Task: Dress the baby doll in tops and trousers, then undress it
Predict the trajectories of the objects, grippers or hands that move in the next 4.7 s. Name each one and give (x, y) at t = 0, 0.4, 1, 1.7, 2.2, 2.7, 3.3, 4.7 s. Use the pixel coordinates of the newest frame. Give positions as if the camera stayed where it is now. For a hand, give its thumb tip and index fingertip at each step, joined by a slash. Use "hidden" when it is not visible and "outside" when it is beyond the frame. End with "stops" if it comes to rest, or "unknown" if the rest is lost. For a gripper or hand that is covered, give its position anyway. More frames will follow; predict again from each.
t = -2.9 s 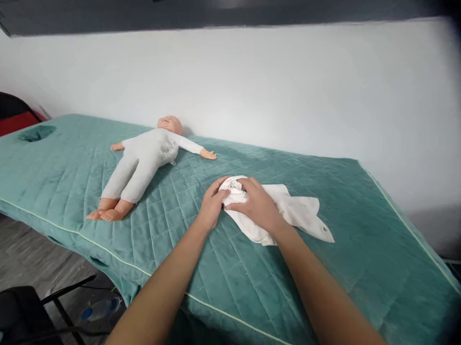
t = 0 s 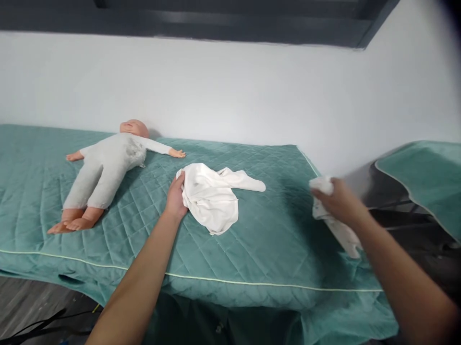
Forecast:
white patterned baby top: (212, 196) (214, 197) (211, 200) (213, 214) (176, 156) (210, 220) (212, 207) (215, 191)
white patterned baby trousers: (333, 215) (325, 209) stops
left hand: (187, 171)/(189, 170) (189, 173)/(190, 171) (189, 180)/(189, 175) (171, 132)/(195, 119) (81, 86)/(96, 79) (174, 180)/(173, 171) (201, 181)/(191, 167) (207, 171)/(200, 164)
right hand: (309, 190)/(321, 184) (305, 195)/(315, 185) (309, 209)/(317, 191) (233, 126)/(224, 120) (303, 119)/(280, 116) (243, 188)/(235, 177) (224, 187)/(233, 175) (226, 173)/(237, 166)

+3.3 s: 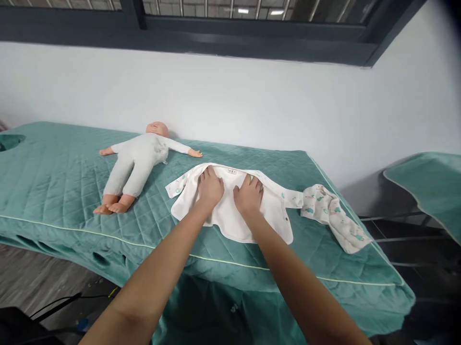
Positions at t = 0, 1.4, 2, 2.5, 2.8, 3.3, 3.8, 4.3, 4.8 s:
white patterned baby top: (230, 201) (233, 188) (233, 188) (233, 188) (233, 188) (232, 187) (239, 187) (243, 186) (246, 187)
left hand: (219, 179)/(210, 166) (223, 170)/(216, 164) (222, 184)/(215, 175) (191, 194)/(185, 183) (189, 178)/(184, 167) (178, 166)/(179, 164) (192, 183)/(190, 184) (219, 198)/(221, 197) (225, 199)/(227, 197)
right hand: (239, 186)/(248, 176) (241, 173)/(250, 168) (235, 190)/(244, 180) (231, 222)/(236, 204) (211, 184)/(217, 172) (210, 164)/(211, 161) (210, 166)/(208, 160) (210, 165)/(215, 161) (229, 168)/(229, 163)

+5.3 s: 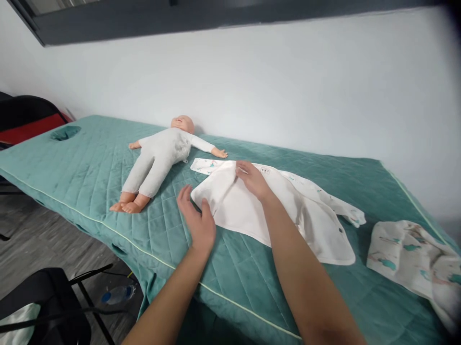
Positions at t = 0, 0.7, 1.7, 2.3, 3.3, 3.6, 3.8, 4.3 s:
left hand: (202, 197)/(194, 185) (224, 206)/(230, 204) (223, 207)/(227, 203) (225, 208)/(230, 205) (246, 186)/(243, 167) (249, 189)/(250, 180) (252, 190)/(252, 181) (253, 190)/(246, 178)
right hand: (237, 169)/(235, 160) (299, 188)/(298, 175) (299, 200)/(301, 188) (300, 197)/(293, 186) (266, 204)/(273, 191) (265, 197)/(278, 187) (267, 194)/(285, 184) (272, 195)/(291, 183)

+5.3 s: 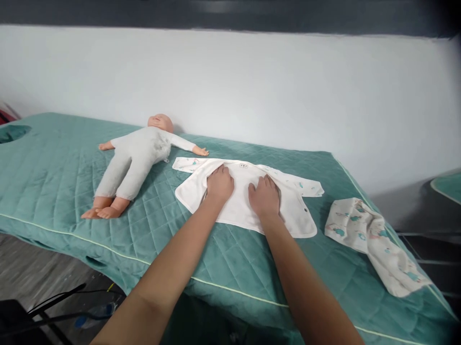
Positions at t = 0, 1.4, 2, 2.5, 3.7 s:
baby doll: (142, 149) (155, 141) (252, 170) (251, 176) (259, 191)
white patterned baby top: (243, 196) (243, 196) (243, 196) (243, 196) (222, 194)
left hand: (229, 176)/(229, 170) (129, 140)/(145, 153) (233, 182)/(237, 176) (220, 177)/(224, 171) (203, 162)/(200, 161)

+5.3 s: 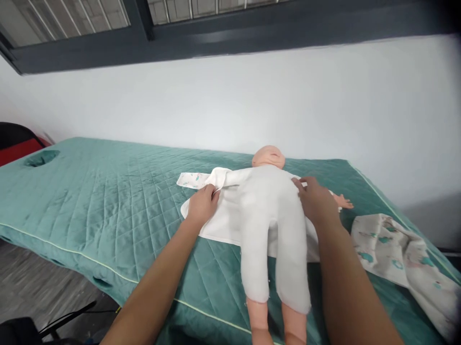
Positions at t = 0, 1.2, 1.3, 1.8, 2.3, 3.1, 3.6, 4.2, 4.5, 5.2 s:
baby doll: (270, 198) (250, 193) (249, 193) (250, 197) (252, 194) (252, 193) (250, 198) stops
white patterned baby top: (227, 211) (218, 203) (218, 203) (223, 180) (233, 177) (229, 188) (231, 193) (232, 186) (237, 185) hidden
left hand: (218, 191)/(216, 195) (219, 179)/(214, 180) (221, 176)/(217, 179) (254, 169)/(252, 167) (249, 205)/(255, 191) (222, 208)/(218, 202) (229, 228)/(232, 228) (229, 229)/(233, 223) (234, 231)/(239, 217) (263, 178)/(267, 174)
right hand: (296, 183)/(297, 182) (271, 182)/(270, 173) (271, 182)/(270, 173) (269, 184)/(271, 174) (269, 184)/(271, 174) (269, 184)/(272, 176) (241, 167)/(243, 163) (253, 161)/(255, 159) (256, 165)/(257, 162) unknown

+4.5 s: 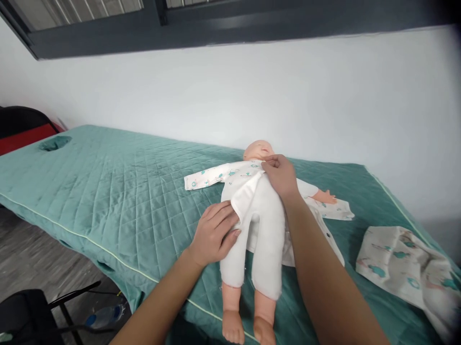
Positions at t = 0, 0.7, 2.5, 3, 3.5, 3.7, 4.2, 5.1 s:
baby doll: (257, 196) (257, 196) (243, 194) (241, 193) (248, 197) (247, 202) stops
white patterned baby top: (243, 184) hidden (298, 210) (288, 208) (277, 205) (259, 203) (252, 201) (249, 195)
left hand: (237, 230)/(244, 217) (272, 178)/(277, 174) (285, 184)/(287, 183) (285, 188)/(284, 185) (277, 181)/(273, 181) (278, 158)/(276, 164) (242, 168)/(248, 161) (212, 235)/(214, 232)

